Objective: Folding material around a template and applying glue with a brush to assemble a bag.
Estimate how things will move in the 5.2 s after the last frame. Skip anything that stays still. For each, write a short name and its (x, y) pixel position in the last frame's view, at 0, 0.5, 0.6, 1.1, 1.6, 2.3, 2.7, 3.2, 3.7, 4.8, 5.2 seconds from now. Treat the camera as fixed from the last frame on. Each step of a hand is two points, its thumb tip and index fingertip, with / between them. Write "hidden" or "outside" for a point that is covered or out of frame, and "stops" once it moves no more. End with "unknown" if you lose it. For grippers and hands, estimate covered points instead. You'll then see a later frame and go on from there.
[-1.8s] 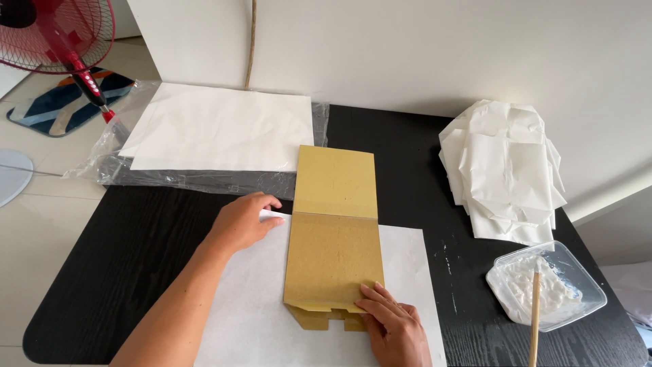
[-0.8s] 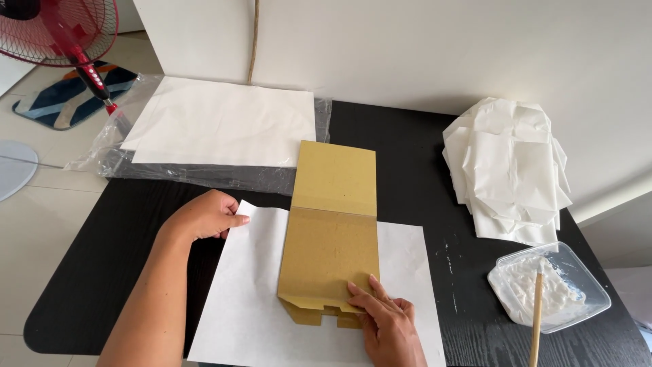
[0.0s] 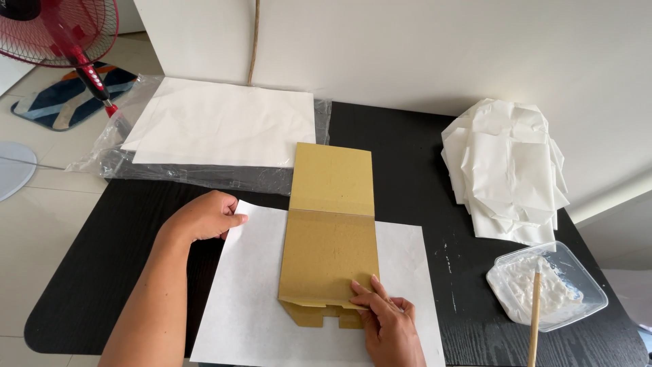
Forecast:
yellow cardboard template: (330, 234) (333, 234) (334, 233) (334, 234) (333, 235) (350, 240) (353, 245) (369, 240) stops
white paper sheet: (316, 291) (317, 292) (318, 292) (316, 294) (317, 294) (344, 292) (335, 289) (331, 288) (330, 290) (341, 293) (344, 292)
left hand: (243, 220)/(232, 228) (243, 221)/(232, 228) (244, 220)/(232, 228) (244, 221)/(233, 228) (248, 218)/(234, 231) (309, 201)/(308, 216) (317, 212)/(317, 226) (314, 241)/(319, 233) (324, 270)/(317, 230) (339, 340)/(335, 249) (346, 333)/(338, 248)
right hand: (363, 312)/(354, 308) (365, 313)/(356, 311) (365, 313)/(357, 311) (363, 318)/(355, 312) (361, 324)/(353, 314) (361, 327)/(354, 313) (345, 332)/(349, 313) (351, 319)/(350, 314) (347, 325)/(350, 320) outside outside

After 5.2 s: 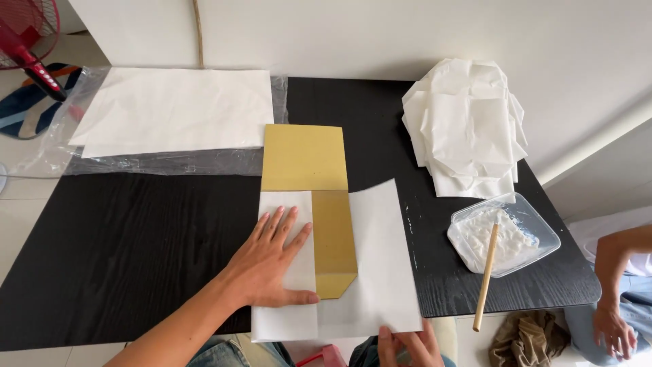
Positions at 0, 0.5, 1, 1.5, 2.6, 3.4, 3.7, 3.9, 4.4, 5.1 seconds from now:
yellow cardboard template: (310, 206) (310, 206) (310, 206) (310, 206) (317, 173) (322, 164) (321, 201) stops
white paper sheet: (316, 265) (317, 263) (310, 262) (315, 265) (318, 246) (323, 233) (320, 231) (322, 237) (322, 237) (312, 245)
left hand: (318, 303)/(306, 223) (324, 289)/(311, 223) (321, 272)/(321, 224) (322, 276)/(321, 228) (318, 237)/(316, 205) (325, 253)/(309, 210) (328, 269)/(306, 211) (329, 279)/(302, 213) (324, 252)/(308, 209) (312, 181)/(312, 176)
right hand: (385, 329)/(388, 333) (340, 328)/(344, 339) (337, 321)/(345, 316) (333, 248)/(342, 221) (314, 311)/(344, 265) (321, 305)/(340, 265) (340, 241)/(350, 214) (333, 240)/(341, 213) (308, 282)/(332, 238) (333, 323)/(360, 281)

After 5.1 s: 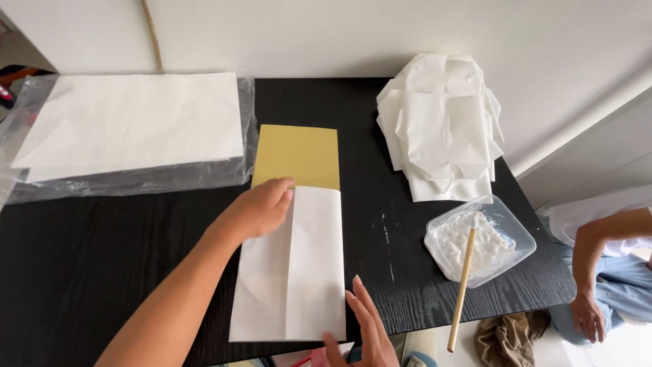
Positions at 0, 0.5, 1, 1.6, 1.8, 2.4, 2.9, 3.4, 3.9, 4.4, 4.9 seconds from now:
white paper sheet: (290, 261) (293, 265) (291, 269) (300, 267) (305, 265) stops
wooden glue brush: (463, 283) (463, 283) (463, 283) (521, 292) (565, 310) (451, 282) (426, 282) (431, 288) (431, 280) (429, 273) (432, 281)
left hand: (286, 193)/(286, 186) (317, 182)/(336, 176) (343, 201)/(342, 201) (348, 202)/(358, 195) (357, 195)/(359, 194) (360, 195)/(362, 197) stops
right hand: (317, 342)/(342, 296) (300, 348)/(345, 293) (411, 351)/(432, 357) (527, 311)/(535, 304) (594, 340)/(595, 336) (491, 331)/(496, 327) (447, 311)/(454, 314) (468, 330)/(472, 328) (463, 309)/(464, 316) (455, 300)/(461, 303) (458, 308)/(464, 311)

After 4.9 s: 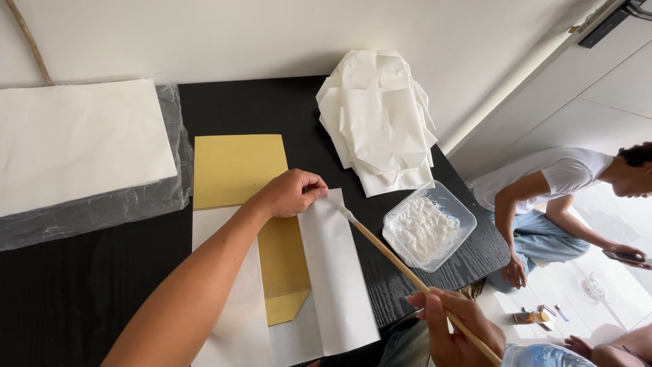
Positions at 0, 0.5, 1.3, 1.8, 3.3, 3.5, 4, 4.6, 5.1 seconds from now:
wooden glue brush: (416, 281) (425, 291) (436, 313) (438, 315) (420, 326) (422, 334) (424, 333) (427, 339) (431, 344)
right hand: (434, 297)/(439, 299) (442, 302)/(442, 304) (473, 334)/(473, 334) (473, 335)/(474, 337) (459, 365)/(442, 363) outside outside outside outside

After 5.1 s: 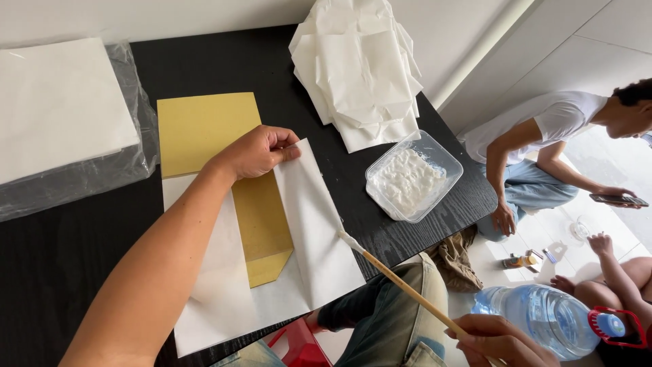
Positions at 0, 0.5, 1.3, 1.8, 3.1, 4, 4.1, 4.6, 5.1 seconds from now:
white paper sheet: (258, 244) (258, 245) (254, 247) (258, 245) (254, 248) (236, 249) (239, 248) (244, 241) (243, 243)
wooden glue brush: (416, 296) (421, 305) (429, 323) hidden (418, 241) (421, 234) stops
left hand: (301, 153)/(301, 157) (302, 153)/(301, 158) (299, 155)/(298, 163) (300, 152)/(300, 159) (253, 85)/(294, 143) (229, 70)/(284, 134) (221, 75)/(277, 129) (220, 239)/(210, 188) (226, 234)/(214, 183)
right hand: (462, 344)/(466, 350) (468, 354)/(471, 358) outside/(487, 365) unknown

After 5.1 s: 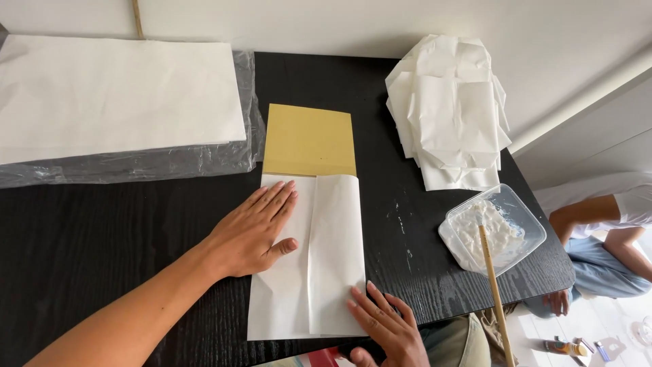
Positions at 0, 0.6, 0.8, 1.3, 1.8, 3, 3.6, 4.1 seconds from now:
left hand: (297, 242)/(292, 192) (297, 235)/(294, 196) (297, 235)/(295, 196) (296, 238)/(300, 199) (298, 241)/(301, 199) (298, 250)/(298, 197) (305, 268)/(300, 193) (304, 281)/(296, 190)
right hand: (346, 347)/(347, 302) (329, 213)/(345, 187) (322, 209)/(339, 183) (321, 196)/(339, 170) (312, 186)/(335, 158) (334, 185)/(332, 179) (346, 175)/(347, 175) (342, 177)/(337, 172)

